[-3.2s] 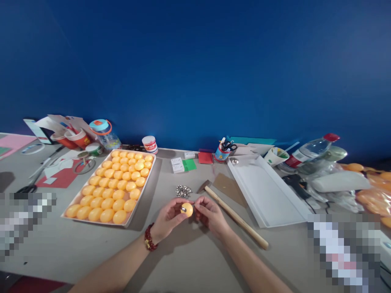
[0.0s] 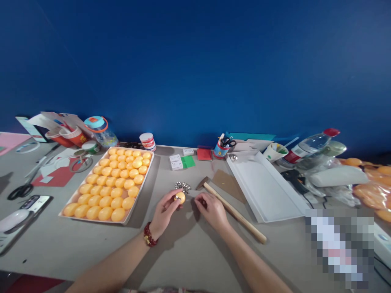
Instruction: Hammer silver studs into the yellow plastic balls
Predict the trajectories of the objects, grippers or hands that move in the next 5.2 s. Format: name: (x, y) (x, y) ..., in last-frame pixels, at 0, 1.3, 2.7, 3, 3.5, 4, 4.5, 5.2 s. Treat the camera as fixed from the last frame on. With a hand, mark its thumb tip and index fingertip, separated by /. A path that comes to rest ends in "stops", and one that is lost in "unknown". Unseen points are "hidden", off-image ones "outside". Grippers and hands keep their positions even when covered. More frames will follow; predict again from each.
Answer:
wooden-handled hammer: (232, 210) (216, 214) (218, 215) (218, 214) (218, 214) (217, 215) (224, 209) (235, 211)
left hand: (179, 200)/(182, 191) (179, 203)/(181, 193) (183, 208)/(185, 195) (182, 207)/(183, 195) (182, 207)/(182, 196) (180, 205)/(180, 195) (179, 204)/(179, 194) (173, 200)/(179, 190)
right hand: (196, 201)/(196, 203) (199, 206)/(196, 203) (198, 208)/(195, 204) (200, 207)/(196, 203) (199, 207)/(197, 204) (198, 208)/(196, 204) (206, 199)/(203, 193) (211, 192)/(211, 189)

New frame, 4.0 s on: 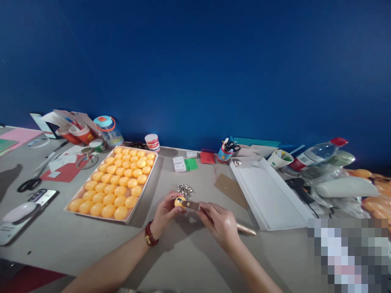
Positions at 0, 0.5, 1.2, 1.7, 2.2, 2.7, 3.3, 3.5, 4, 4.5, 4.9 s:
yellow plastic ball with studs: (180, 203) (180, 202) (178, 201) (177, 201) (174, 196) (174, 195) (178, 199) (177, 199) (179, 203) (184, 205) (186, 208)
wooden-handled hammer: (219, 219) (227, 214) (237, 215) (235, 214) stops
small silver stud: hidden hidden hidden hidden hidden hidden (190, 203) (191, 200) (198, 198) (193, 210) (192, 213)
left hand: (182, 207)/(182, 197) (181, 206)/(181, 196) (175, 201)/(182, 192) (175, 201)/(181, 195) (175, 198)/(175, 190) (175, 196)/(175, 189) (177, 201)/(179, 192) (176, 200)/(179, 193) (178, 201)/(183, 196) (184, 209)/(186, 196) (186, 212)/(188, 201)
right hand: (200, 211)/(198, 207) (208, 203)/(206, 196) (213, 196)/(213, 192) (212, 196)/(211, 194) (201, 201)/(198, 199) (188, 201)/(186, 202) (192, 204)/(194, 206) (192, 199)/(196, 202) (200, 197)/(201, 198) (196, 209)/(196, 209) (195, 212)/(195, 214)

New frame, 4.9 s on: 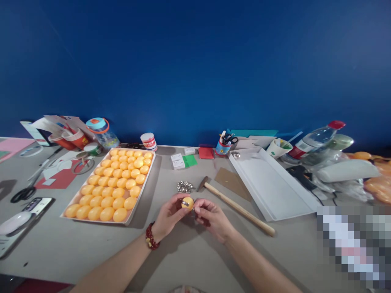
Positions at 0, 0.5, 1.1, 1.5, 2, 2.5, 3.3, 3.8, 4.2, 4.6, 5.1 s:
right hand: (196, 207)/(197, 209) (196, 207)/(197, 209) (196, 206)/(196, 208) (196, 206)/(196, 208) (196, 205)/(196, 209) (196, 206)/(196, 210) (195, 206)/(197, 211) (194, 206)/(197, 211) (193, 206)/(196, 210) (199, 202)/(197, 202) (222, 195)/(221, 194)

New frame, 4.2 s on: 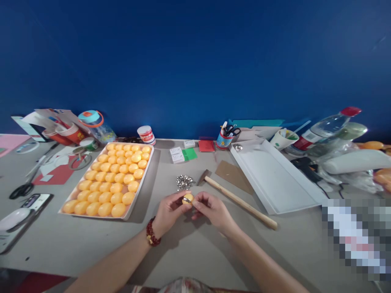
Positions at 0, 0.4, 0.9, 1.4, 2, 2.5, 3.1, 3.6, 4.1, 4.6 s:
yellow plastic ball with studs: (188, 199) (188, 198) (182, 193) (177, 189) stops
wooden-handled hammer: (237, 199) (237, 199) (239, 201) (220, 204) (218, 204) (219, 204) (220, 203) (217, 205) stops
left hand: (190, 205)/(190, 193) (189, 204)/(189, 191) (183, 198)/(183, 185) (179, 193)/(179, 181) (177, 192)/(178, 181) stops
right hand: (193, 201)/(196, 205) (199, 198)/(197, 197) (223, 189)/(222, 188) (213, 196)/(208, 196) (209, 198)/(203, 197) (209, 198)/(203, 197) (211, 197)/(204, 195) (208, 199)/(202, 197) stops

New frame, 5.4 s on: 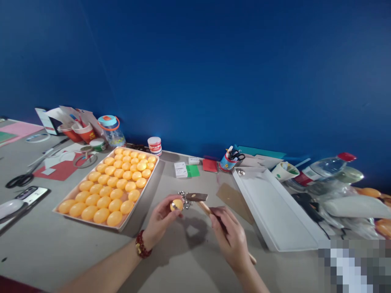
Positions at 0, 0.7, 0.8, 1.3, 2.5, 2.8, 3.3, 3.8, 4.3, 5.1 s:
yellow plastic ball with studs: (177, 206) (176, 205) (176, 205) (176, 205) (181, 207) (182, 208) (183, 209) (185, 212) (185, 214) (188, 216)
wooden-handled hammer: (222, 227) (219, 230) (218, 230) (221, 228) (242, 225) stops
left hand: (180, 210)/(182, 198) (180, 209)/(180, 199) (180, 209)/(180, 199) (180, 209)/(180, 198) (181, 213)/(183, 200) (182, 215)/(184, 201) (183, 215)/(184, 201) (185, 218)/(186, 202) (187, 222)/(187, 208) (188, 222)/(189, 209)
right hand: (214, 218)/(208, 216) (208, 224)/(202, 219) (208, 224)/(201, 219) (212, 220)/(206, 216) (198, 224)/(184, 210) (200, 227)/(185, 213) (207, 216)/(196, 211) (204, 213)/(197, 211) (207, 212)/(204, 212) (198, 223)/(198, 225)

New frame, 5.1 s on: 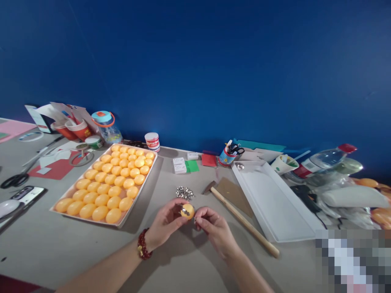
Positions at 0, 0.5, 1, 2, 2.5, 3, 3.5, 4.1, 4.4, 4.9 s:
yellow plastic ball with studs: (188, 212) (188, 215) (188, 214) (188, 219) (182, 211) (181, 209) (182, 212) (187, 226) (189, 223) (189, 221)
wooden-handled hammer: (241, 219) (241, 219) (241, 219) (241, 219) (233, 218) (246, 219) (244, 223) stops
left hand: (187, 217)/(188, 205) (190, 222)/(189, 208) (190, 222)/(190, 208) (190, 226)/(193, 213) (185, 217)/(189, 205) (182, 216)/(185, 203) (182, 218)/(183, 203) (190, 236)/(193, 217) (188, 231)/(195, 214) (185, 223)/(195, 214)
right hand: (198, 218)/(198, 220) (198, 217)/(198, 220) (198, 217)/(198, 220) (213, 203)/(211, 196) (218, 202)/(215, 197) (225, 198)/(223, 191) (224, 198)/(223, 194) (194, 226)/(187, 212) (196, 225)/(190, 207) (195, 222)/(190, 207)

